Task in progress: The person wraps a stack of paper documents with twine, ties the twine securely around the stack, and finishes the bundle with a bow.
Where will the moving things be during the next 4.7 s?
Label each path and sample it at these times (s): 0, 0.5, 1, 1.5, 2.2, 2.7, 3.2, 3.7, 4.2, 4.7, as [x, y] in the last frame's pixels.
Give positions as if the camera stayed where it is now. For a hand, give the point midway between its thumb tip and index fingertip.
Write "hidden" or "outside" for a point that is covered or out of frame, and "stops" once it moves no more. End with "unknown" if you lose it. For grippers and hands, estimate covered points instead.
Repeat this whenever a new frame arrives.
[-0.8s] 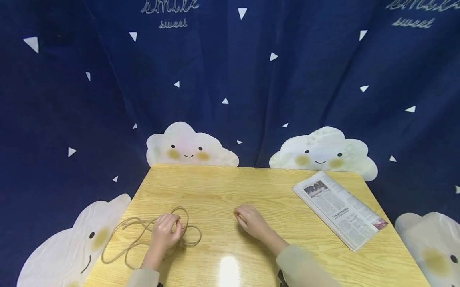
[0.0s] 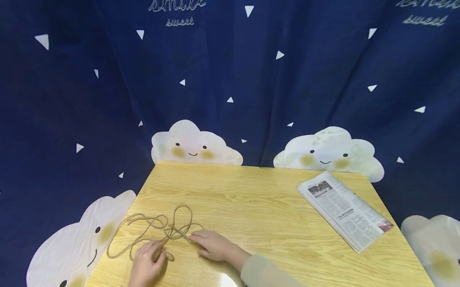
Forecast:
brown twine: [164, 228] [167, 230] [170, 234] [179, 226] [197, 236] [205, 236] [216, 232] [212, 235] [214, 235] [217, 230]
left hand: [167, 249] [170, 253] [174, 244] [197, 229] [239, 221] [247, 222] [220, 225] [210, 237] [211, 237] [209, 233]
right hand: [195, 244] [197, 248] [215, 231] [250, 206] [293, 212] [299, 216] [266, 212] [226, 235] [236, 232] [256, 218]

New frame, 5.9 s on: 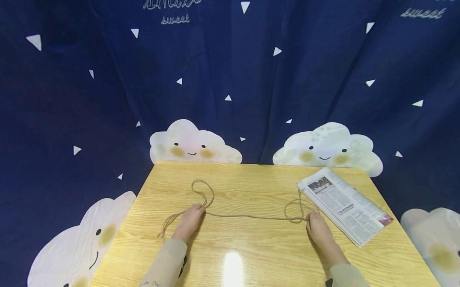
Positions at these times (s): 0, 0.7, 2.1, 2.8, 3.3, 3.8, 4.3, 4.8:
brown twine: [234, 215] [234, 218] [237, 204] stops
left hand: [205, 213] [205, 211] [216, 204] [217, 205] [212, 204] [210, 204] [215, 206] [210, 206]
right hand: [310, 221] [314, 216] [296, 209] [295, 207] [298, 207] [297, 206] [287, 212] [292, 211]

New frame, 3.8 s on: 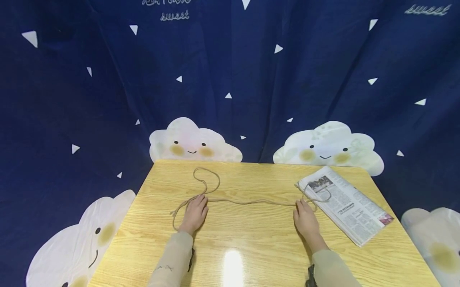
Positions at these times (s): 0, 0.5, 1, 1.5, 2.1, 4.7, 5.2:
left hand: [210, 202] [215, 205] [210, 205] [212, 203] [247, 206] [331, 226] unknown
right hand: [297, 205] [287, 211] [293, 210] [293, 209] [317, 207] [382, 218] unknown

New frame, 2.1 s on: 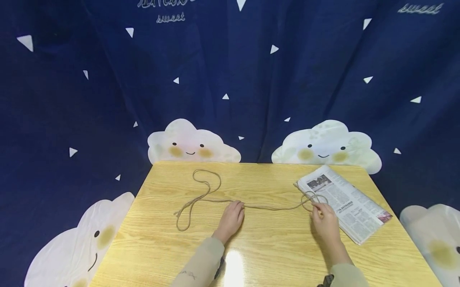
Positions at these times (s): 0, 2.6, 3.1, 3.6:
left hand: [246, 207] [330, 225] unknown
right hand: [316, 206] [380, 216] unknown

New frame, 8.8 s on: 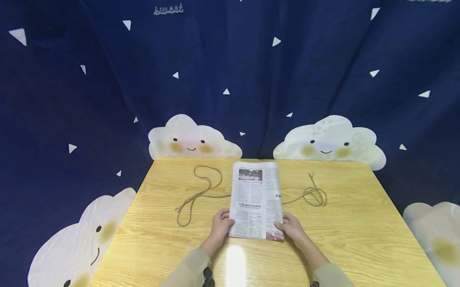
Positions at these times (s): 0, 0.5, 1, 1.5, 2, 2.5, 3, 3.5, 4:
brown twine: [223, 196] [223, 196] [223, 196] [223, 196] [223, 196] [219, 195] [219, 192] [220, 184] [235, 181]
left hand: [235, 216] [233, 217] [232, 219] [232, 218] [229, 213] [223, 196] [217, 189] [220, 182] [247, 186]
right hand: [278, 220] [276, 221] [278, 222] [278, 216] [278, 212] [276, 206] stops

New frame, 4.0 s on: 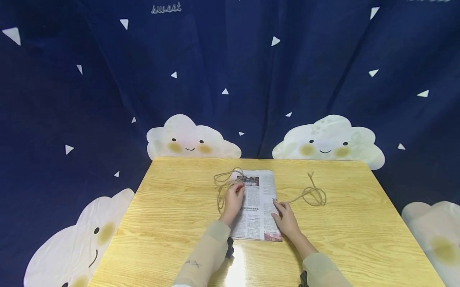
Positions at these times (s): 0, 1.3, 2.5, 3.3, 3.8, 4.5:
brown twine: [234, 182] [242, 197] [241, 199] [246, 201] [270, 190] [289, 190]
left hand: [246, 186] [248, 206] unknown
right hand: [275, 207] [274, 206] [263, 196] [263, 201] [293, 191] [327, 195]

